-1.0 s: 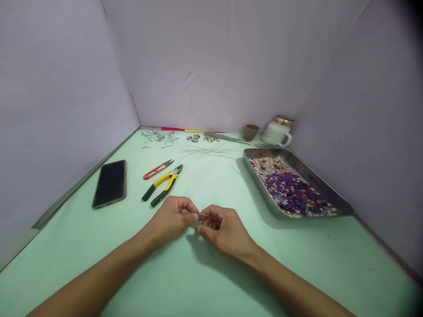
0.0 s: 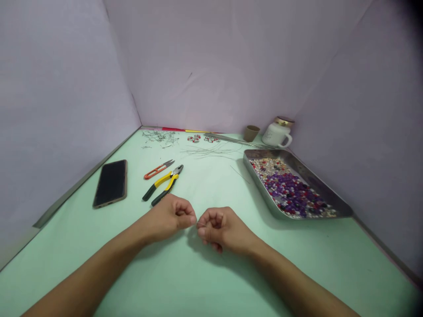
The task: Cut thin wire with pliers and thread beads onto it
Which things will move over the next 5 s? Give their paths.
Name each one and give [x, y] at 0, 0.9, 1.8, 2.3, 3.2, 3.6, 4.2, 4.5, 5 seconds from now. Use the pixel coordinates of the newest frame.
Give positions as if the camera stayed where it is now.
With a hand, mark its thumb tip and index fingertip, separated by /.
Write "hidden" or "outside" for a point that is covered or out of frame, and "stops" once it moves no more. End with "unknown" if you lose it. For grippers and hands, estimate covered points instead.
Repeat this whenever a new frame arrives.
yellow and black pliers: [167, 181] [167, 181] [167, 181] [169, 182] [174, 180] [200, 214] stops
thin beaded wire strands: [197, 224] [193, 227] [202, 219] [209, 209] [230, 195] [231, 189] stops
left hand: [195, 222]/[193, 227] [194, 221]/[193, 224] [194, 219]/[194, 225] [171, 191]/[176, 185] [153, 216]/[178, 195] [177, 244]/[208, 223] [181, 245]/[208, 227] [182, 248]/[206, 230] [184, 246]/[206, 230]
right hand: [197, 233]/[200, 231] [200, 227]/[200, 229] [203, 210]/[209, 218] [215, 196]/[219, 203] [234, 182]/[235, 184] [234, 183]/[234, 187] [232, 185]/[231, 190] [231, 186]/[229, 191] [230, 187]/[229, 193]

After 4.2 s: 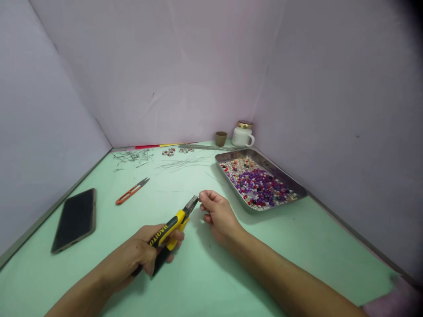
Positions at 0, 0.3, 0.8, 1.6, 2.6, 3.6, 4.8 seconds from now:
yellow and black pliers: [172, 230] [172, 229] [173, 230] [146, 206] [126, 216] stops
thin beaded wire strands: [199, 199] [199, 200] [199, 200] [186, 229] [171, 238] [171, 238] [175, 235]
left hand: [151, 271]/[180, 242] [151, 273]/[178, 246] [154, 270]/[178, 246] [150, 215]/[149, 205] [168, 239]/[169, 239] [168, 237]/[168, 240] [176, 242]/[173, 250]
right hand: [199, 194]/[201, 198] [200, 194]/[200, 200] [199, 195]/[200, 201] [185, 221]/[188, 223] [171, 247]/[174, 237] [171, 245]/[177, 244] [176, 229]/[182, 239]

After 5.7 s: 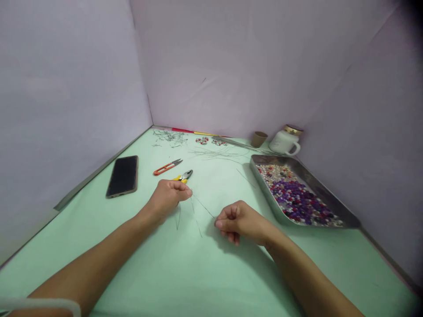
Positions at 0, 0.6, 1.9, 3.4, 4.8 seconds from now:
yellow and black pliers: [178, 181] [178, 181] [176, 171] [184, 171] [184, 171]
thin beaded wire strands: [204, 206] [200, 209] [200, 215] [200, 202] [187, 184]
left hand: [193, 193]/[190, 197] [198, 196]/[191, 203] [201, 209]/[195, 213] [201, 199]/[194, 205] [186, 181]/[185, 188]
right hand: [216, 226]/[220, 229] [204, 211]/[200, 221] [182, 188]/[181, 172] [292, 196]/[286, 191] [211, 211]/[208, 206]

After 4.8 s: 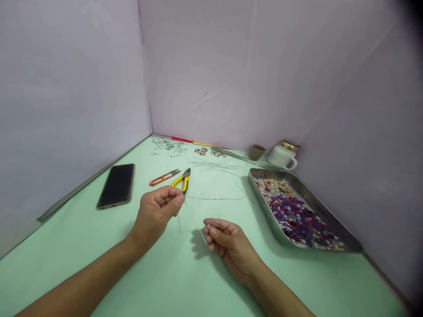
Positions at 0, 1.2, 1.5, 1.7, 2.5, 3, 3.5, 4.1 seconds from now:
thin beaded wire strands: [184, 199] [186, 201] [187, 201] [187, 201] [183, 200] [189, 208] [189, 209] [190, 212]
left hand: [184, 196]/[182, 204] [184, 199]/[181, 203] [184, 200]/[180, 204] [185, 200]/[181, 205] [181, 194]/[178, 202] [185, 205]/[183, 211] stops
right hand: [209, 230]/[205, 223] [311, 217]/[302, 210] [297, 214]/[294, 212] [292, 218]/[286, 213] [201, 236]/[202, 233] [202, 244]/[204, 238] stops

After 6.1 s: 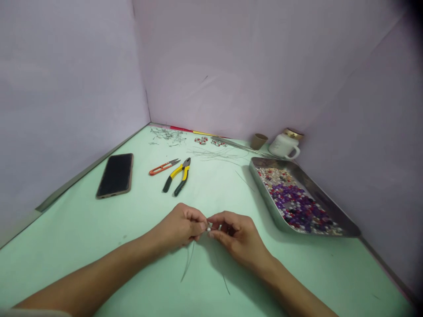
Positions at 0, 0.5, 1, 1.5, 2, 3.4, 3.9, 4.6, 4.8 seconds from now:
thin beaded wire strands: [206, 232] [208, 233] [207, 233] [213, 231] [208, 222] [205, 221] [205, 245] [195, 253] [195, 238]
small white bead: [209, 229] [209, 230] [209, 227] [208, 224] [208, 220] [208, 213] hidden hidden hidden
left hand: [207, 228]/[207, 233] [209, 230]/[206, 235] [208, 230]/[203, 236] [210, 231]/[206, 239] [209, 221]/[206, 226] [209, 213]/[208, 222] [199, 244]/[205, 254] [187, 242]/[190, 245] [183, 217]/[179, 216]
right hand: [211, 231]/[206, 224] [211, 232]/[206, 227] [210, 225]/[210, 231] [210, 219]/[217, 232] [209, 222]/[211, 232] [198, 242]/[197, 250] [207, 243]/[206, 252] [194, 262]/[201, 264] [199, 248]/[205, 253]

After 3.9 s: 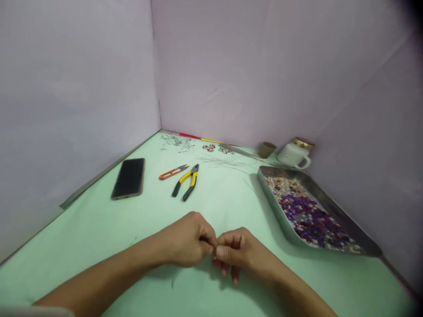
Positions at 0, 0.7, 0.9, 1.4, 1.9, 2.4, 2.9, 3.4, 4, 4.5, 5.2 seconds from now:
thin beaded wire strands: [214, 253] [204, 260] [204, 244] [217, 220] [213, 224] [216, 221] [217, 219] [212, 225] [211, 227] [214, 224] [219, 217]
left hand: [208, 251]/[213, 262] [197, 248]/[200, 251] [193, 222]/[189, 222] [212, 212]/[210, 214] [212, 218]/[213, 225] [212, 209]/[210, 214] [215, 208]/[213, 212] [204, 209]/[208, 214] [214, 215]/[217, 211] [218, 214]/[219, 218] [209, 205]/[203, 215]
right hand: [216, 250]/[215, 260] [203, 268]/[209, 272] [208, 255]/[213, 261] [216, 226]/[216, 231] [214, 233]/[209, 231] [214, 226]/[214, 231] [216, 224]/[215, 229] [216, 233]/[211, 239] [213, 233]/[210, 240] [212, 229]/[213, 234] [220, 222]/[220, 224]

